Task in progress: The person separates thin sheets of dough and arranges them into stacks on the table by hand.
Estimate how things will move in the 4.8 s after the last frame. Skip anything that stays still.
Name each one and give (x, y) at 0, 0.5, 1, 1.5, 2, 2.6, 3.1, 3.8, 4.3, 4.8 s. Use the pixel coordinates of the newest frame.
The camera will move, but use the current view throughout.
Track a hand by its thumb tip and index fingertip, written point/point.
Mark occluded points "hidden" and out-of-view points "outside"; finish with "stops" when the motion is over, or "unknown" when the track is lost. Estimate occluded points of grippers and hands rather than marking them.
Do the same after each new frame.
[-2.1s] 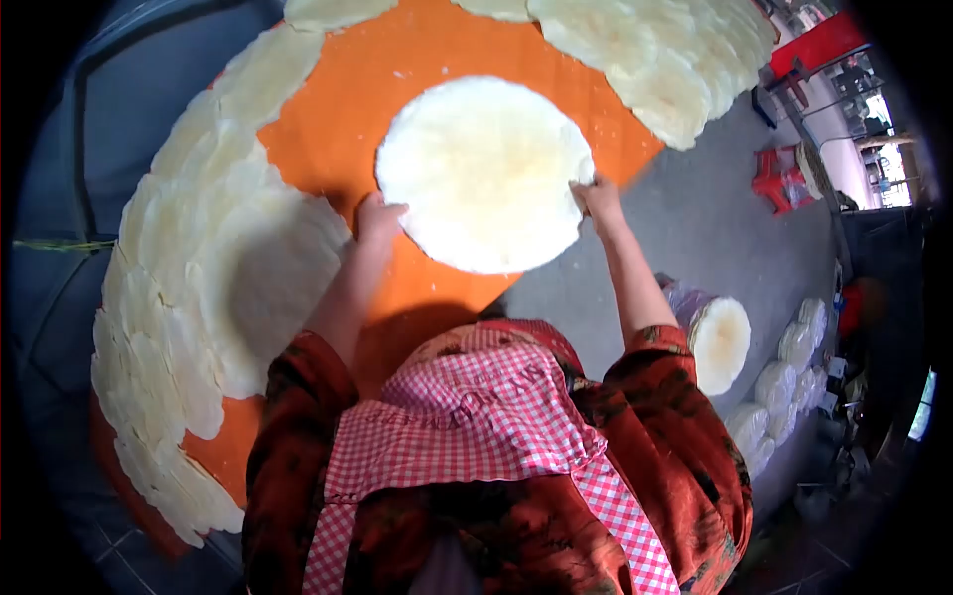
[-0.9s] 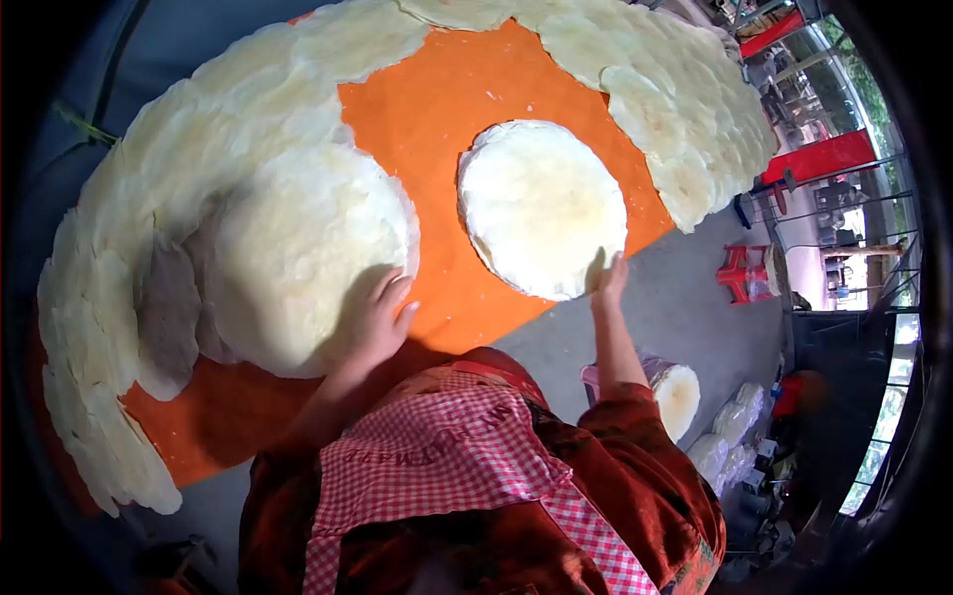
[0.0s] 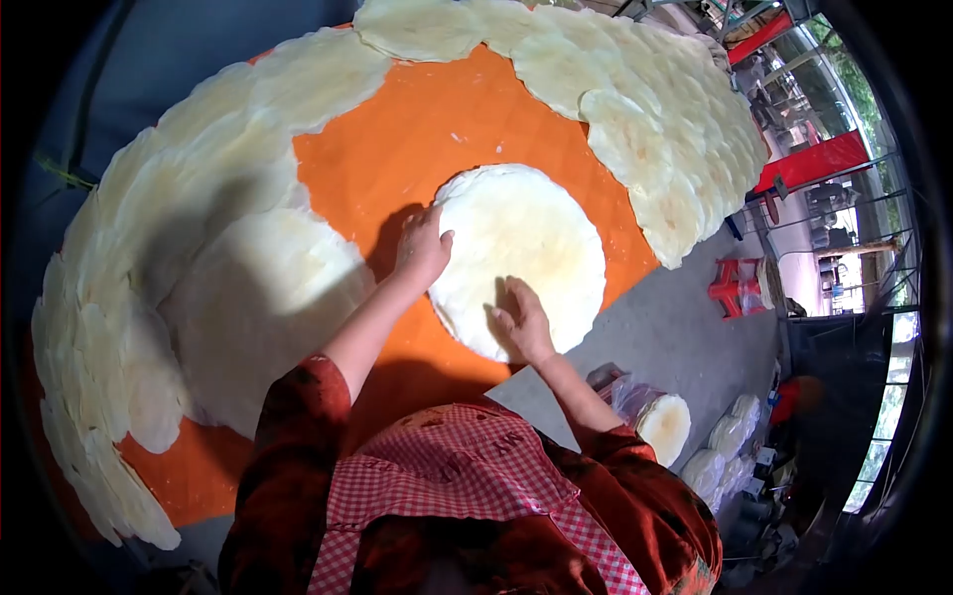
left hand: (449, 234)/(438, 215) (469, 216)/(471, 182) (461, 202)/(451, 187) (483, 208)/(491, 196) (461, 223)/(453, 218) (494, 195)/(495, 195) (448, 225)/(451, 219) (446, 240)/(444, 229) (453, 241)/(449, 231) (443, 231)/(439, 214)
right hand: (498, 311)/(511, 283) (505, 302)/(509, 274) (510, 300)/(514, 268) (514, 305)/(523, 274) (515, 338)/(520, 316) (502, 366)/(503, 348) (570, 332)/(555, 336) (575, 322)/(583, 333) (570, 327)/(579, 327) (573, 337)/(587, 340)

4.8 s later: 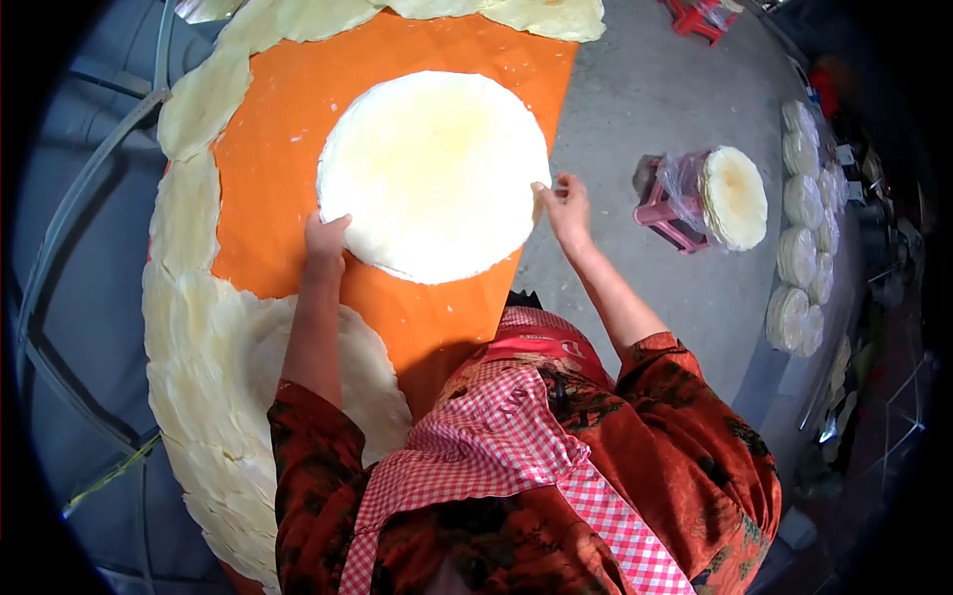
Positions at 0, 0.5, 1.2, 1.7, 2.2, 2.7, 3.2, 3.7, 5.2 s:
stack of round dough sheets: (350, 379) (350, 379) (350, 379) (316, 372) (307, 352) (321, 367) (316, 353) (283, 339) (316, 352)
left hand: (348, 215)/(337, 205) (433, 297)/(422, 269) (375, 503)/(370, 498) (379, 480)/(356, 475) (359, 488)/(354, 482) (352, 490)/(351, 487) (356, 474)/(341, 460) (349, 476)/(340, 473) (333, 469)/(326, 474)
right hand: (537, 188)/(558, 177) (468, 240)/(458, 198) (392, 478)/(361, 477) (371, 480)/(356, 471) (341, 454)/(331, 459) (363, 473)/(344, 471) (331, 451)/(324, 441) (319, 453)/(312, 452) (347, 456)/(338, 457)

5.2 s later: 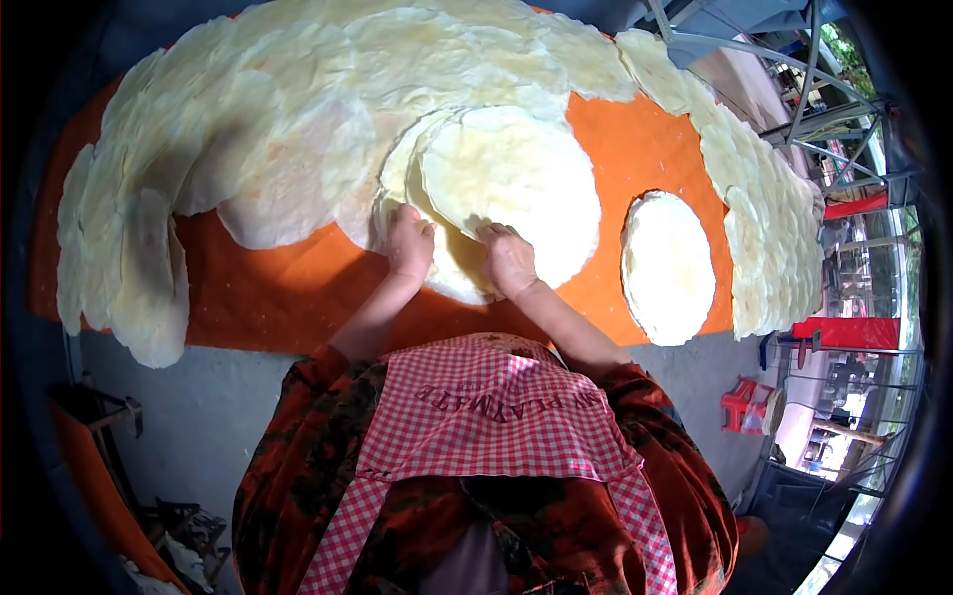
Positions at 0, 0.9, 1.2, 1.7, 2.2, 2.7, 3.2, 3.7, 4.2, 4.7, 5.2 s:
stack of round dough sheets: (509, 193) (507, 194) (505, 196) (533, 168) (514, 187) (503, 194) (503, 193) (528, 146) (502, 190) (506, 189) (555, 78)
left hand: (428, 226)/(418, 218) (428, 207)/(435, 210) (424, 208)/(435, 211) (448, 225)/(442, 212) (426, 221)/(420, 221) (430, 227)/(433, 230) (431, 216)/(437, 220) (421, 235)/(407, 220) (427, 227)/(424, 233) (441, 205)/(447, 214) (435, 208)/(446, 205)
right hand: (493, 249)/(484, 237) (468, 250)/(467, 227) (454, 243)/(460, 223) (557, 138)/(554, 134) (494, 236)/(480, 223) (458, 247)/(466, 235) (451, 248)/(459, 219) (525, 187)/(521, 186) (487, 253)/(483, 242) (483, 229)/(483, 223) (683, 39)/(674, 33)

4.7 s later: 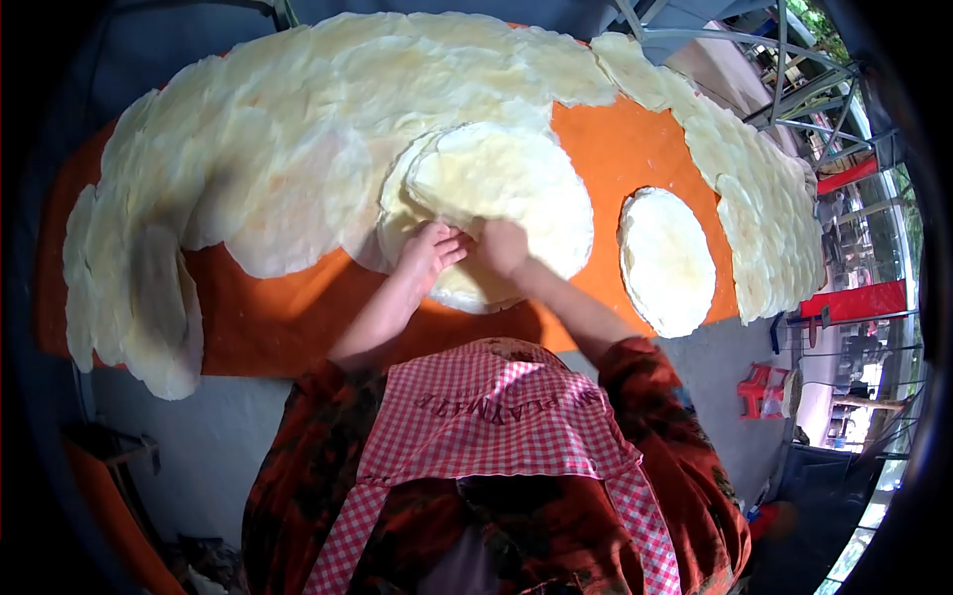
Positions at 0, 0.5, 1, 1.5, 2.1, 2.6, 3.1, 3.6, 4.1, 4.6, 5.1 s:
stack of round dough sheets: (500, 201) (532, 90) (486, 226) (487, 233) (625, 208) (659, 260) (673, 263) stops
left hand: (440, 221)/(446, 229) (434, 224)/(445, 221) (425, 251)/(429, 239) (426, 262)/(419, 245) (546, 232)/(556, 212) (638, 260)/(635, 243) (643, 261)/(638, 255) (542, 289)/(543, 288) (419, 304)/(421, 297) (451, 297)/(450, 278) (456, 260)/(464, 267)
right hand: (482, 241)/(482, 235) (642, 36)/(635, 32) (569, 226)/(564, 223) (570, 244)/(571, 243) (714, 239)/(714, 228) (708, 296)/(708, 292) (721, 290)/(738, 282) (640, 294)/(656, 266) (488, 289)/(479, 261) (482, 278)/(477, 263) (501, 277)/(496, 266)

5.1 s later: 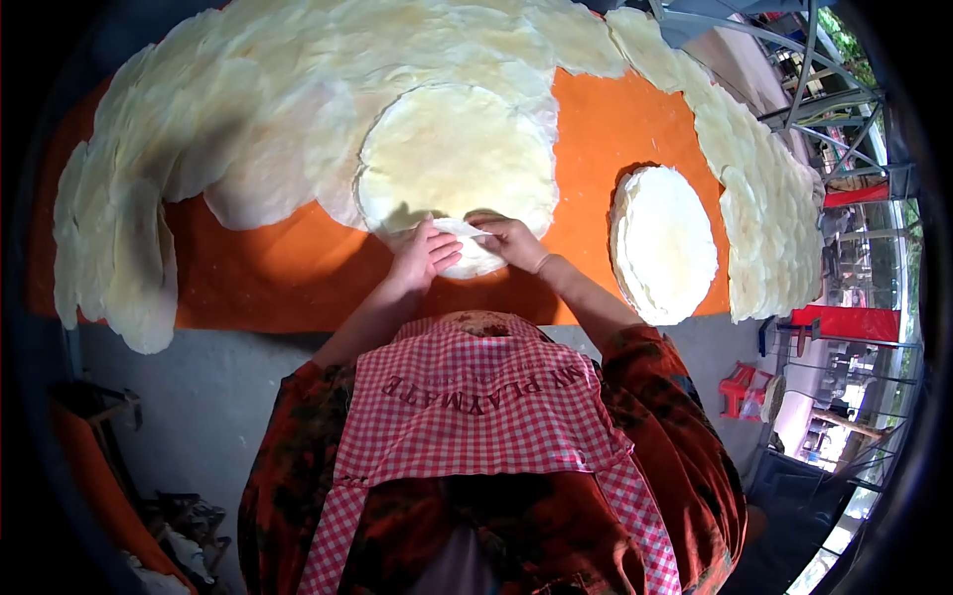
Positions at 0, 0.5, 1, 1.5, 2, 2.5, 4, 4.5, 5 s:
stack of browned round dough sheets: (457, 176) (468, 160) (457, 170) (461, 150) (454, 176) (445, 176) (466, 160) (469, 165) (446, 191)
left hand: (431, 220)/(441, 228) (425, 264)/(424, 259) (422, 247)/(426, 240) (423, 261)/(425, 264) (429, 250)/(431, 251) (346, 224)/(394, 206) (366, 243)/(354, 233) (392, 254)/(389, 223) (365, 244)/(350, 224)
right hand: (479, 241)/(474, 229) (502, 171)/(481, 153) (468, 262)/(464, 227) (488, 211)/(469, 187) (460, 268)/(454, 236) (470, 267)/(457, 243) (438, 156)/(432, 155) (551, 84)/(527, 102) (580, 22)/(560, 20)

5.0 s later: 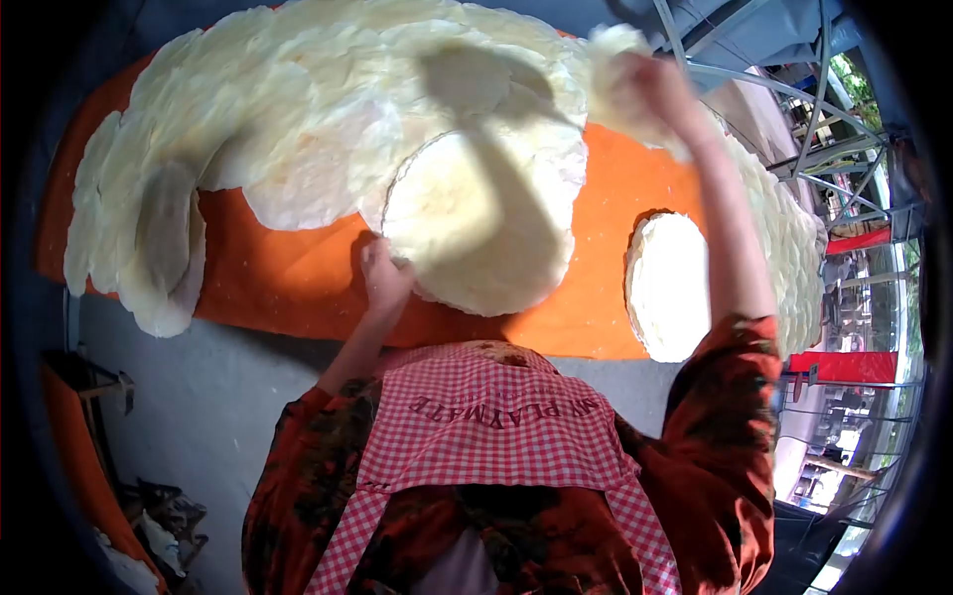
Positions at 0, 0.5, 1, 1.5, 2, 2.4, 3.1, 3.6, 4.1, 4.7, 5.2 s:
stack of browned round dough sheets: (484, 220) (475, 217) (472, 217) (484, 191) (475, 191) (495, 205) (493, 231) (493, 239) (478, 254) (721, 246) (681, 289)
left hand: (405, 260)/(392, 240) (412, 261)/(402, 257) (413, 261)/(410, 246) (423, 250)/(425, 240) (413, 245)/(418, 234) (418, 216)/(419, 205) (420, 251)/(416, 235) (425, 268)/(419, 252) (396, 276)/(403, 266) (628, 207)/(640, 185) (650, 278)/(648, 267)
right hand: (627, 83)/(610, 79) (436, 244)/(441, 228) (417, 256)/(423, 242) (464, 141)/(461, 128) (565, 227)/(558, 228) (580, 176)/(572, 168) (574, 221)/(557, 222) (568, 237)/(558, 235) (541, 248)/(548, 238) (765, 279)/(770, 266) (707, 328)/(709, 323)

